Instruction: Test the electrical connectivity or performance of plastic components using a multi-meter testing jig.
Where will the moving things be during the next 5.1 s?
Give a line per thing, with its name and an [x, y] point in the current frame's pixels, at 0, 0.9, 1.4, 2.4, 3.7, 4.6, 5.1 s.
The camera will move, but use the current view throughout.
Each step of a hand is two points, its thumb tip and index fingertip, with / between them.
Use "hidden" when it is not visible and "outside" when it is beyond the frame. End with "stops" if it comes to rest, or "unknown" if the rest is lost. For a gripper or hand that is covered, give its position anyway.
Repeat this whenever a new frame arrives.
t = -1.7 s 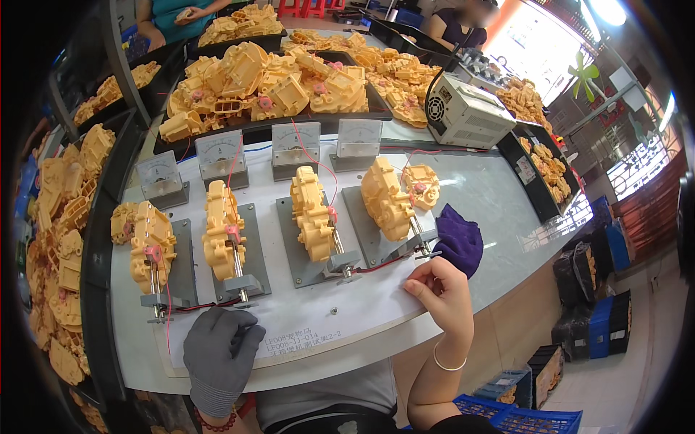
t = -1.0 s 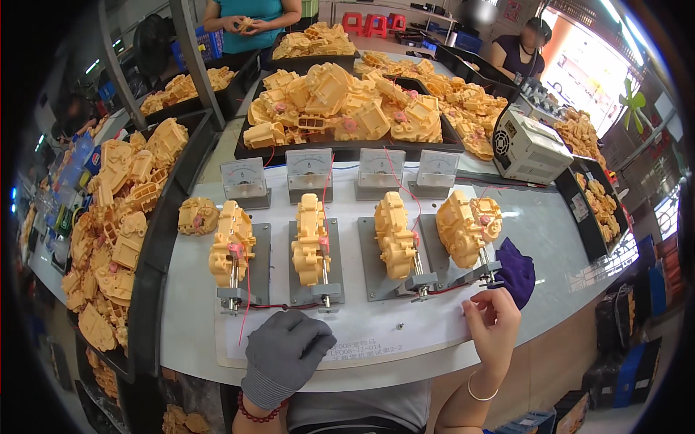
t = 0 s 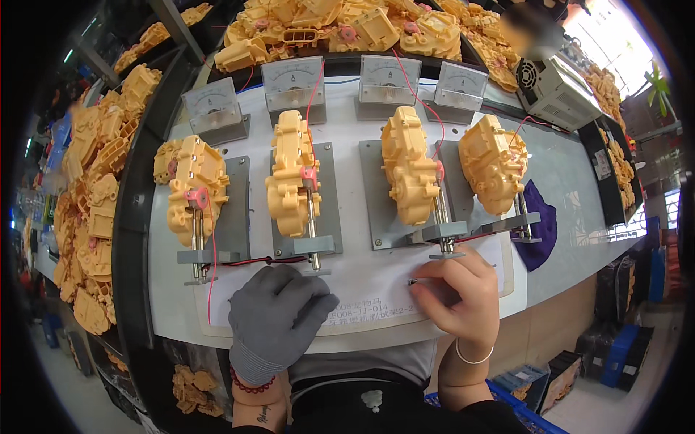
left hand: [330, 300]/[318, 291] [312, 304]/[320, 293] [318, 304]/[319, 294] [318, 305]/[320, 295] [315, 301]/[310, 299] [329, 297]/[323, 295] [327, 294]/[319, 294]

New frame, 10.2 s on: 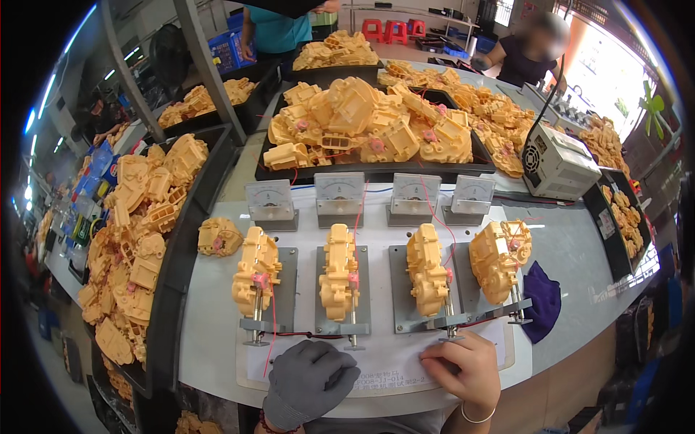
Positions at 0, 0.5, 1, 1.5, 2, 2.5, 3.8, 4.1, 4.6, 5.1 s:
left hand: [353, 370]/[347, 364] [358, 368]/[351, 361] [357, 367]/[352, 360] [362, 373]/[358, 363] [365, 374]/[358, 364] [365, 371]/[356, 361] [364, 373]/[356, 361] [366, 373]/[358, 361] [367, 371]/[369, 360] [343, 375]/[342, 367]
right hand: [429, 362]/[431, 355] [434, 358]/[435, 354] [436, 356]/[438, 350] [437, 353]/[437, 350] [436, 355]/[437, 351] [435, 354]/[437, 350] [437, 356]/[437, 351] [438, 356]/[439, 351] [444, 359]/[443, 355] [422, 370]/[429, 363]

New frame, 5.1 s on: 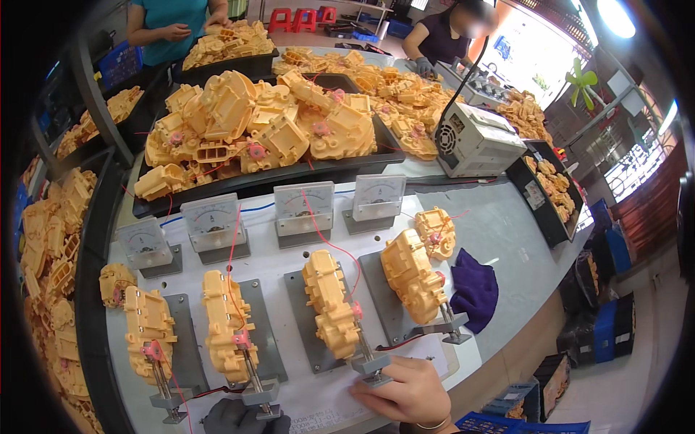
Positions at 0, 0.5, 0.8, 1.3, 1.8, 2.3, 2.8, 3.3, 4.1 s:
left hand: [279, 418]/[274, 412] [275, 412]/[267, 409] [275, 415]/[265, 411] [275, 418]/[264, 412] [273, 418]/[266, 414] [275, 409]/[265, 410] [225, 408]/[219, 413] [208, 400]/[203, 413] [204, 406]/[197, 412]
right hand: [359, 393]/[365, 387] [355, 393]/[367, 388] [359, 395]/[358, 386] [357, 394]/[365, 387] [358, 394]/[363, 391] [355, 388]/[359, 388] [426, 351]/[434, 347] [419, 343]/[428, 349] [430, 347]/[432, 347]

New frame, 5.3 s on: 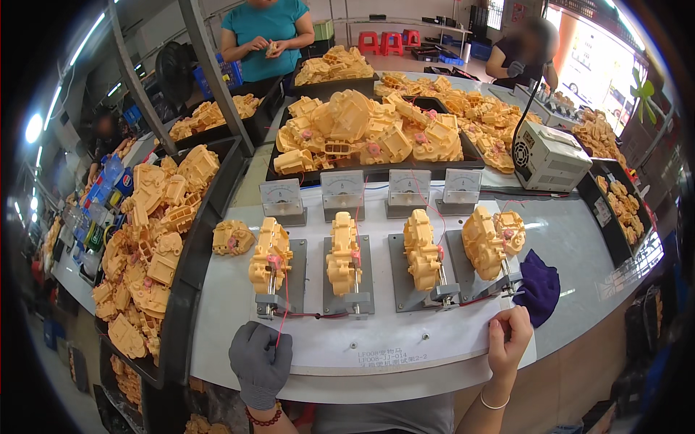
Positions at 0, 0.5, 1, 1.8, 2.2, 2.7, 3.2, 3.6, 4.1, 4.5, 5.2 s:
left hand: [283, 337]/[274, 342] [283, 336]/[274, 343] [283, 337]/[274, 342] [283, 337]/[274, 343] [283, 337]/[273, 342] [283, 337]/[274, 342] [282, 336]/[274, 342] [282, 338]/[274, 344] [265, 344]/[260, 348] [274, 346]/[270, 351] [272, 344]/[263, 350]

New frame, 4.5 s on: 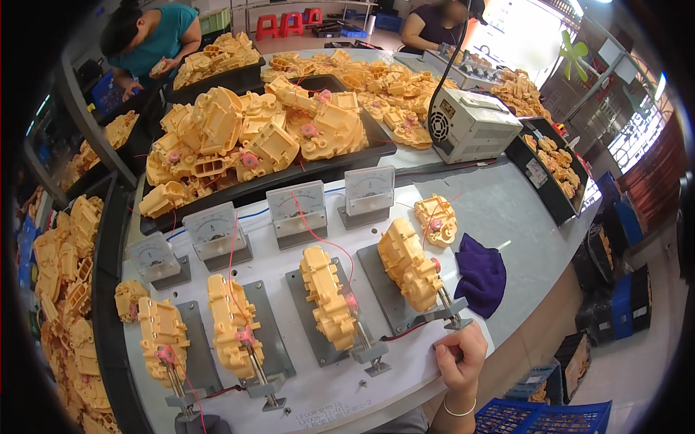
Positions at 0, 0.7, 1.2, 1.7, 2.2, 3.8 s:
left hand: [216, 420]/[214, 425] [213, 418]/[208, 425] [216, 419]/[210, 426] [217, 421]/[212, 427] [216, 422]/[210, 424] [306, 407]/[293, 403]
right hand: [435, 349]/[441, 350] [432, 346]/[440, 346] [435, 345]/[441, 346] [437, 347]/[437, 343] [434, 348]/[435, 345] [377, 380]/[379, 375]

